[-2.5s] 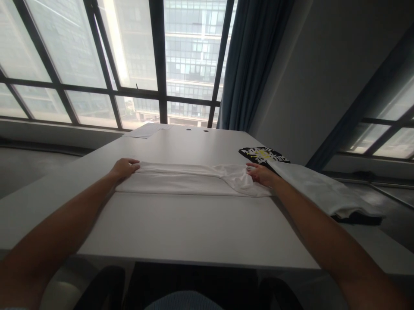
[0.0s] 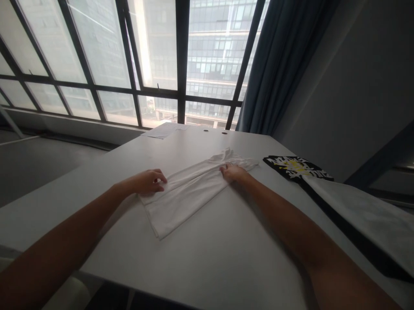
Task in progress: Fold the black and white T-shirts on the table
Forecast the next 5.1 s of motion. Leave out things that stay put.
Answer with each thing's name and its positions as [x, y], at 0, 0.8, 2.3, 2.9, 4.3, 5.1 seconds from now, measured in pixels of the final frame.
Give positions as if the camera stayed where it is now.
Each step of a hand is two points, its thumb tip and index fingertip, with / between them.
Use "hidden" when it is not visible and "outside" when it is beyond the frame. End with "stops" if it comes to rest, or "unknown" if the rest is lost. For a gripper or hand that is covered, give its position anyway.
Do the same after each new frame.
white T-shirt: [193, 188] [209, 175] [232, 200] [222, 192] [220, 204] [219, 203]
left hand: [168, 191]/[166, 186] [192, 202]/[193, 200] [215, 199]/[212, 196] [206, 190]/[206, 175] [208, 198]/[202, 194] [199, 187]/[197, 185]
right hand: [217, 168]/[221, 165] [213, 176]/[214, 170] [254, 198]/[245, 199] [243, 198]/[238, 186] [236, 202]/[237, 194] [241, 191]/[241, 188]

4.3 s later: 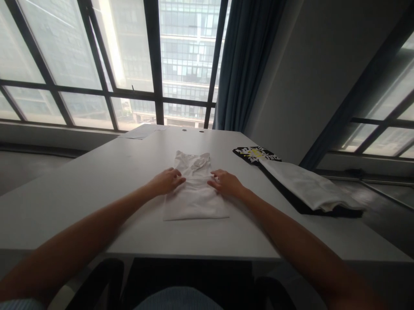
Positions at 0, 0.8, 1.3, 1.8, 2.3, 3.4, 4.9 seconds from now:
white T-shirt: [195, 187] [195, 187] [195, 187] [196, 187] [198, 193] [195, 177] [196, 182]
left hand: [184, 182]/[180, 181] [177, 176]/[176, 175] [185, 190]/[188, 180] [170, 195]/[173, 193] [173, 190]/[176, 189] [194, 200]/[198, 182] [189, 190]/[189, 177]
right hand: [208, 183]/[209, 178] [212, 175]/[212, 173] [200, 189]/[198, 180] [220, 194]/[213, 190] [219, 183]/[217, 184] [199, 195]/[199, 178] [202, 186]/[202, 175]

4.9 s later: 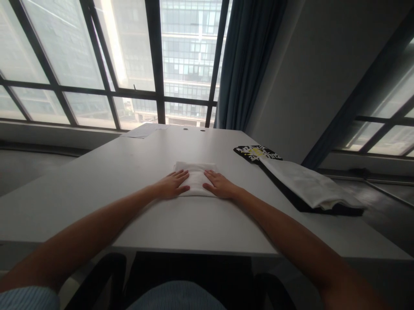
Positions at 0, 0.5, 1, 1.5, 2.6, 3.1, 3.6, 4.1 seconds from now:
white T-shirt: [196, 179] [197, 180] [199, 181] [194, 177] [257, 152] stops
left hand: [190, 187]/[189, 175] [197, 173]/[192, 166] [191, 171]/[187, 164] [179, 170]/[179, 164] [166, 169]/[165, 165] [166, 169]/[166, 165] [174, 169]/[171, 165] [190, 174]/[187, 168]
right hand: [202, 184]/[203, 172] [197, 172]/[199, 166] [206, 167]/[210, 163] [203, 169]/[209, 169] [261, 145]/[267, 144] [232, 163]/[234, 157] [213, 177]/[214, 169] [205, 173]/[207, 168]

